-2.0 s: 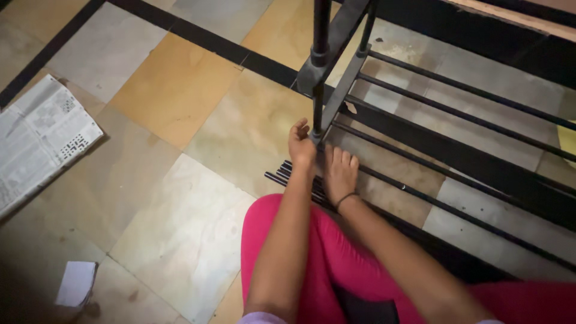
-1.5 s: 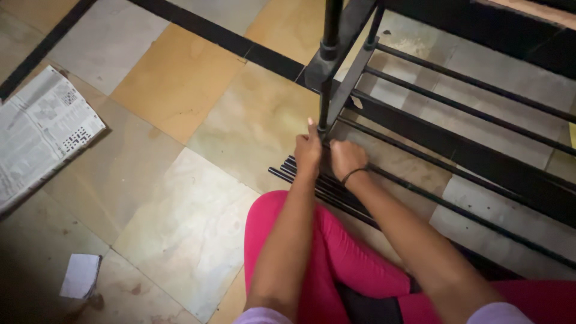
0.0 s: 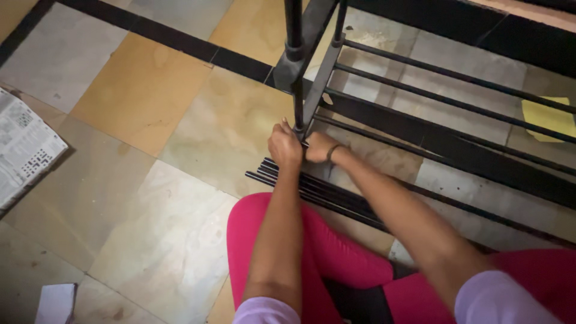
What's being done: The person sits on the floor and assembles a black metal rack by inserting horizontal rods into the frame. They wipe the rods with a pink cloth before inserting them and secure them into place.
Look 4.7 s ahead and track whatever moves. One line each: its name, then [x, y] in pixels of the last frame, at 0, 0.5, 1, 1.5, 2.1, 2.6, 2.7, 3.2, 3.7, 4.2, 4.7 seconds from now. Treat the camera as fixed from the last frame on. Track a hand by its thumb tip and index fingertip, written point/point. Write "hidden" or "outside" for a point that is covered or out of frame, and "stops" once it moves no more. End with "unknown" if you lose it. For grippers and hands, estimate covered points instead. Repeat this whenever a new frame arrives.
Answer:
black metal rod: [450, 202] [438, 193] [437, 185] [434, 181] [434, 189] [427, 193] [428, 194] [433, 205] [427, 198] [465, 211] [465, 211]
left hand: [284, 119]/[288, 131] [282, 119]/[286, 130] [283, 118]/[288, 130] [282, 118]/[286, 129] [282, 120]/[287, 131] [281, 118]/[286, 131] [281, 119]/[285, 131] [280, 120]/[286, 132] [282, 119]/[286, 129] [285, 122]/[274, 126] [301, 144]/[293, 142]
right hand: [309, 153]/[311, 153] [308, 149]/[307, 143] [311, 150]/[312, 149] [315, 153]/[312, 138] [313, 151]/[311, 151] [313, 155]/[311, 142] [312, 148]/[311, 142] [305, 152]/[305, 152] [311, 160]/[314, 136] [472, 161]/[405, 167] [413, 202]/[404, 188]

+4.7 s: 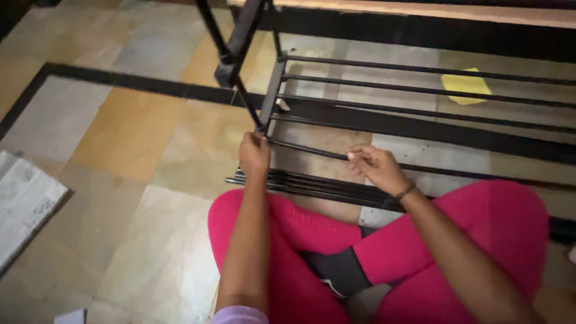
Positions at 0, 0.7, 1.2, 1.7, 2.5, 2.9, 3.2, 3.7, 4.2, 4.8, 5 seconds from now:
black metal rod: [419, 168] [421, 163] [436, 165] [426, 166] [426, 187] [421, 191] [418, 191] [413, 188] [423, 178] [417, 175] [416, 176]
left hand: [264, 138]/[258, 139] [347, 139]/[337, 139] [448, 175]/[439, 161] [521, 190]/[529, 170] outside outside outside outside outside outside outside
right hand: [353, 158]/[348, 152] outside outside outside outside outside outside outside outside outside outside

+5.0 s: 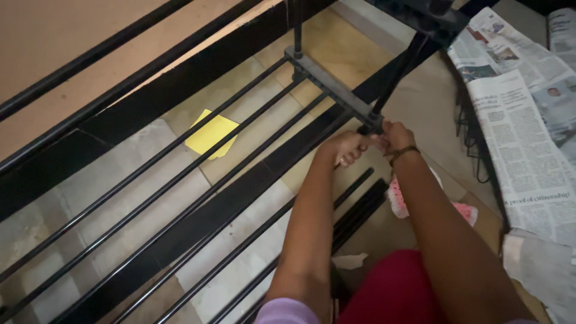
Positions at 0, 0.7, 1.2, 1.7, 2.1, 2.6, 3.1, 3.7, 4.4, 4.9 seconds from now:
black metal rod: [265, 226] [263, 227] [263, 231] [265, 230] [265, 239] [263, 239] [267, 234] [224, 266] outside outside
left hand: [373, 140]/[361, 150] [368, 139]/[360, 141] [368, 139]/[361, 146] [363, 135]/[355, 135] [377, 140]/[373, 143] [368, 143]/[358, 144] [367, 142]/[357, 145] [301, 223]/[292, 207] outside outside
right hand: [387, 120]/[383, 125] [381, 118]/[377, 126] [379, 118]/[375, 125] [378, 114]/[374, 124] [377, 117]/[376, 128] [373, 117]/[373, 128] [368, 117]/[372, 130] [371, 122]/[376, 111] outside outside

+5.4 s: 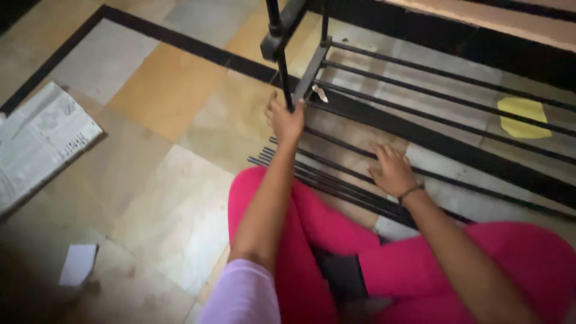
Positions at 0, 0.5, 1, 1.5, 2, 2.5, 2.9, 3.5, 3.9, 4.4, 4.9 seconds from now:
black metal rod: [432, 176] [402, 163] [401, 166] [401, 161] [398, 153] [402, 156] [392, 170] [403, 173] [413, 181] [438, 211] [495, 257]
left hand: [302, 98]/[272, 89] [298, 97]/[291, 103] [300, 105]/[298, 104] [301, 99]/[295, 100] [301, 98]/[293, 97] [300, 98]/[291, 96] [303, 101]/[291, 96] [303, 98]/[294, 96] [300, 102]/[281, 99] [340, 135]/[342, 110] [365, 174]/[368, 171]
right hand: [368, 167]/[371, 142] [340, 161]/[336, 136] [316, 139]/[317, 127] [304, 136]/[309, 135] [316, 143]/[317, 131] [312, 131]/[316, 132] [307, 137]/[317, 139] [326, 142]/[331, 139] [358, 153]/[352, 135] [386, 179]/[387, 163] [471, 224]/[485, 199]

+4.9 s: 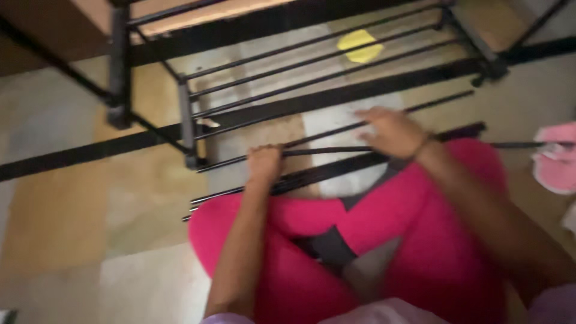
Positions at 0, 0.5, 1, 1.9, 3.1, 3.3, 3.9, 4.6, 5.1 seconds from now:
black metal rod: [396, 148] [399, 153] [386, 155] [379, 133] [385, 135] [359, 127] [348, 115] [370, 108] [370, 130]
pink crocheted cloth: [556, 157] [556, 157] [571, 143] [320, 140] [367, 127] [382, 117] [409, 134] [415, 87] [416, 118]
left hand: [277, 157]/[278, 152] [271, 164]/[271, 153] [259, 162]/[261, 156] [263, 158]/[263, 155] [272, 163]/[260, 160] [261, 158]/[238, 160] [228, 149]/[209, 167] [228, 151]/[211, 165] [253, 147]/[237, 162]
right hand: [360, 137]/[356, 114] [529, 180]/[537, 175] [558, 152]/[556, 153] [340, 132]/[345, 116] [387, 97]/[379, 99] [418, 100]/[402, 99] [477, 133]/[453, 125] [462, 87]/[461, 77] [444, 91]/[428, 89]

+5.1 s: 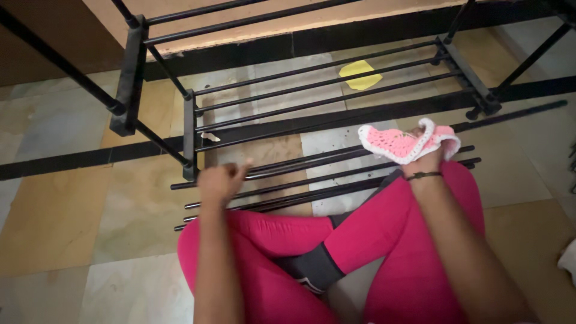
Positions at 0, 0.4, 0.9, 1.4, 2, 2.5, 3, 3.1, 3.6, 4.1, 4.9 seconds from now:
black metal rod: [364, 152] [345, 162] [324, 157] [315, 167] [324, 165] [356, 152] [380, 162] [379, 160] [351, 146] [358, 138] [366, 138]
pink crocheted cloth: [409, 143] [386, 146] [426, 117] [467, 119] [370, 150] [399, 145] [332, 174] [331, 174] [318, 173] [253, 159] [245, 204]
left hand: [252, 164]/[236, 177] [327, 175]/[311, 172] [297, 174]/[274, 179] [284, 175]/[262, 193] [312, 174]/[299, 167] [274, 169]/[267, 163] [311, 189]/[318, 157] [316, 194]/[319, 160] [306, 170]/[296, 161] [295, 162]/[281, 158] [243, 193]/[232, 174]
right hand: [437, 120]/[422, 117] [410, 126]/[400, 132] [463, 96]/[441, 92] [503, 93]/[484, 90] [389, 128]/[370, 134] [424, 129]/[405, 120] [335, 170]/[327, 160] [333, 171]/[326, 162] [362, 150]/[352, 136] [376, 129]/[371, 132] [385, 128]/[381, 131]

